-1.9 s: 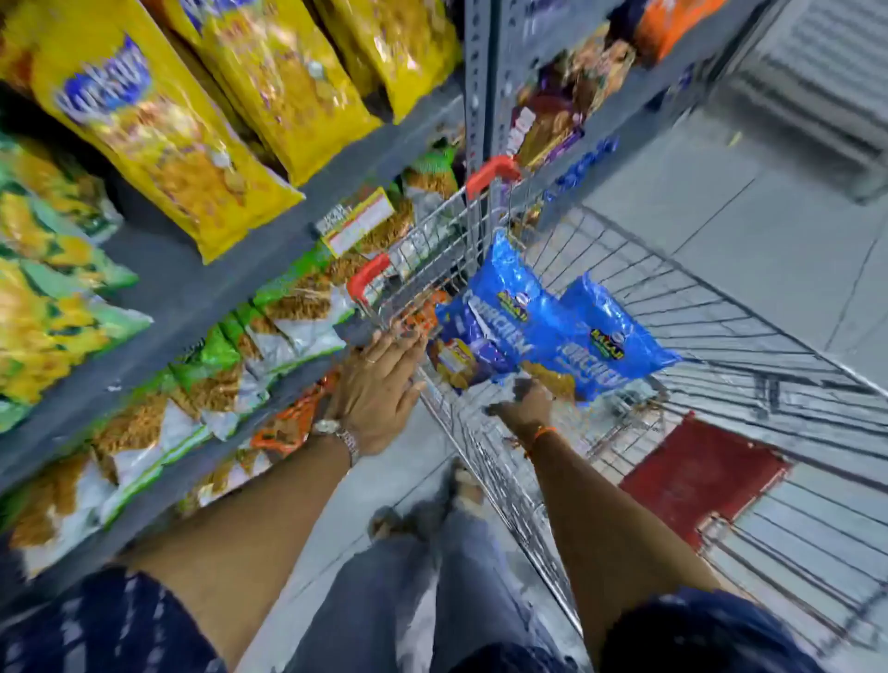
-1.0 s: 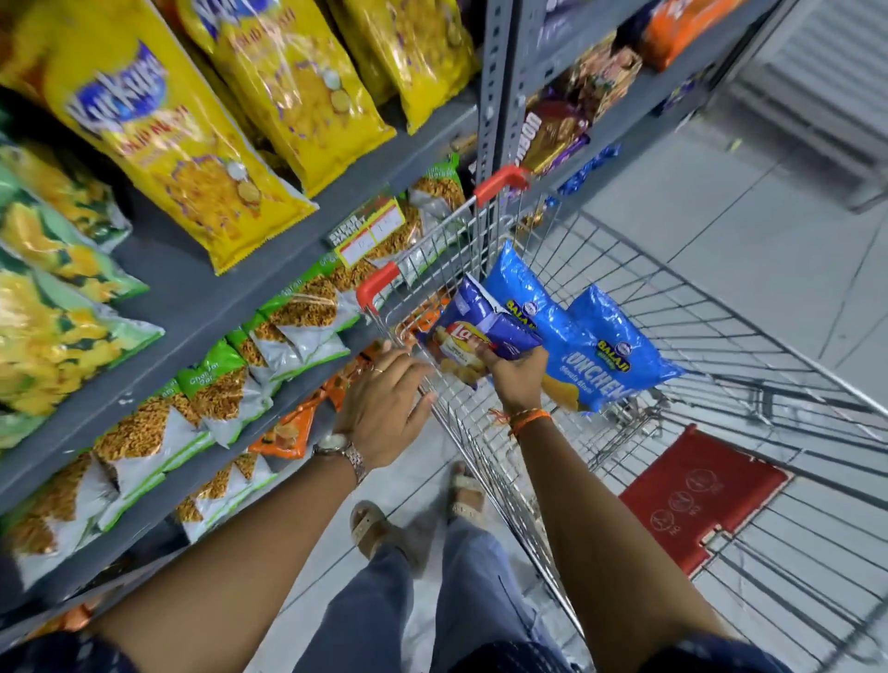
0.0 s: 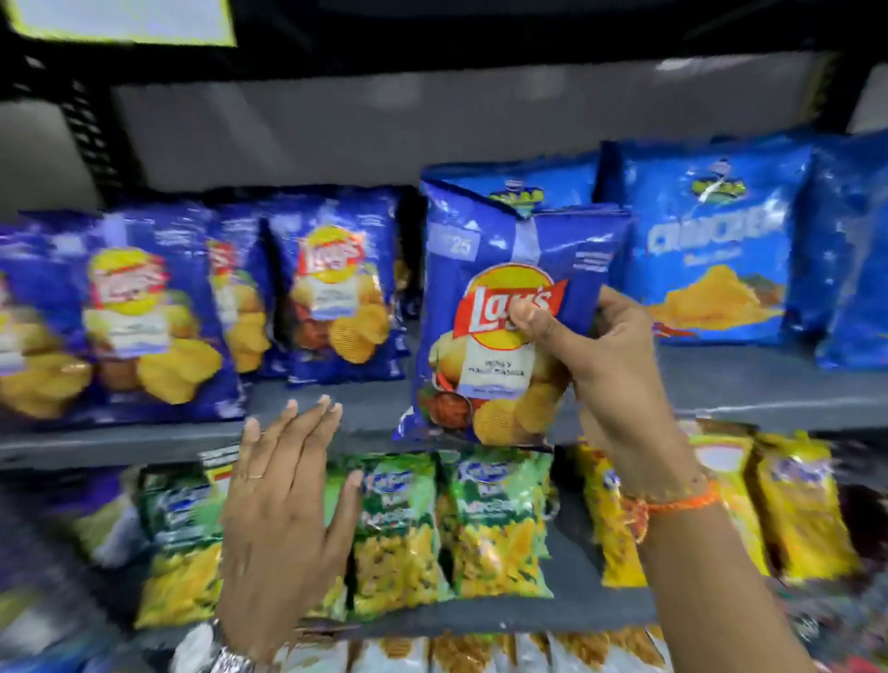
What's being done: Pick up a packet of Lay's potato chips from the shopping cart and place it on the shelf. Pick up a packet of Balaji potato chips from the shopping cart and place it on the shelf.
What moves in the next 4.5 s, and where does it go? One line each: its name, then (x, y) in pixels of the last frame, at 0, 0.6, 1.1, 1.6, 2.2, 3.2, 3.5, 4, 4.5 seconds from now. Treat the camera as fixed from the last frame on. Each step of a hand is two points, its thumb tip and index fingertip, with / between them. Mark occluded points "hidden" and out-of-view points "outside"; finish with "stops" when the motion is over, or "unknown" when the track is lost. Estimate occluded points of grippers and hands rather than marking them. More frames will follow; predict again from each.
dark blue Lay's chips packet: (506, 326) (339, 310) stops
blue Balaji Crunchem chips packet: outside outside outside outside outside outside outside outside (759, 265)
left hand: (354, 471)/(335, 413) (249, 461)/(247, 421) (241, 461)/(243, 419) (488, 564)/(502, 507) outside outside outside (695, 478)/(689, 442) (597, 419)/(578, 393)
right hand: (513, 315)/(524, 301) (328, 298)/(351, 282) (322, 307)/(368, 287) (568, 357)/(590, 340) outside outside outside outside (849, 250)/(858, 246)

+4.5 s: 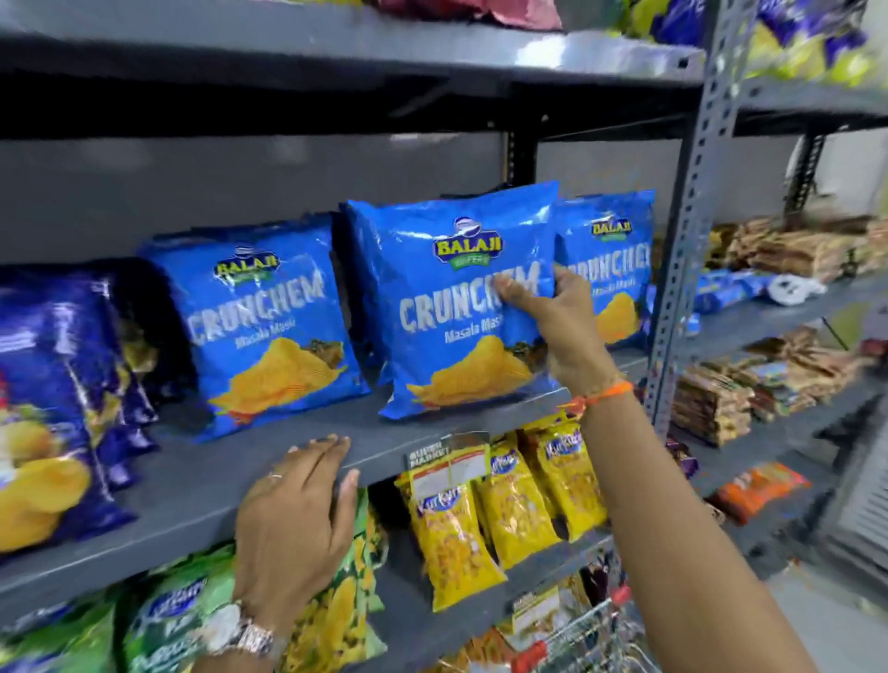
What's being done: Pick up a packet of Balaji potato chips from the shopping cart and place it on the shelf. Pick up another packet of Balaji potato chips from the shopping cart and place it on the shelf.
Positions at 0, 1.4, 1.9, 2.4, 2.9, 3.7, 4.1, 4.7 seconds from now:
blue Balaji Crunchem chips packet: outside outside outside outside outside (547, 419) (304, 337) (282, 351)
left hand: (347, 470)/(337, 445) (597, 660)/(598, 625) outside outside outside (274, 548)/(255, 491) (213, 551)/(187, 511) (222, 560)/(193, 518)
right hand: (498, 287)/(501, 284) (700, 565)/(710, 568) unknown

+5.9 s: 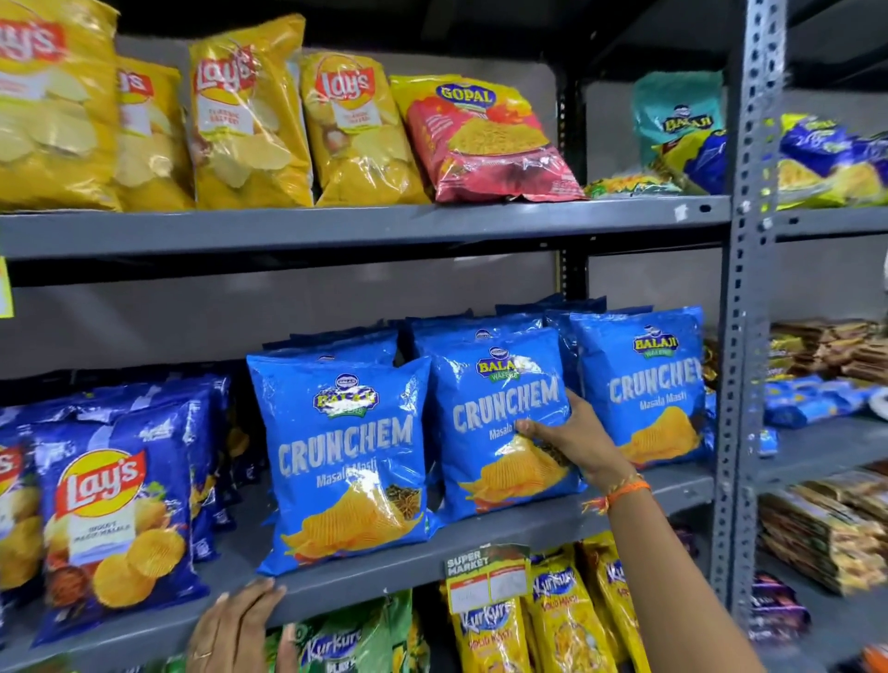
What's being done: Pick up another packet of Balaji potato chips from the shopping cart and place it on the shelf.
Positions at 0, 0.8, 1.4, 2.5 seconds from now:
blue Balaji Crunchem chips packet: (347, 458) (349, 449) (333, 446) (306, 459)
left hand: (304, 616)/(310, 609) (279, 628)/(268, 586) (245, 641)/(238, 585) outside
right hand: (519, 430)/(531, 402) (363, 449)/(381, 418) (345, 449)/(366, 413) (74, 574)/(179, 479)

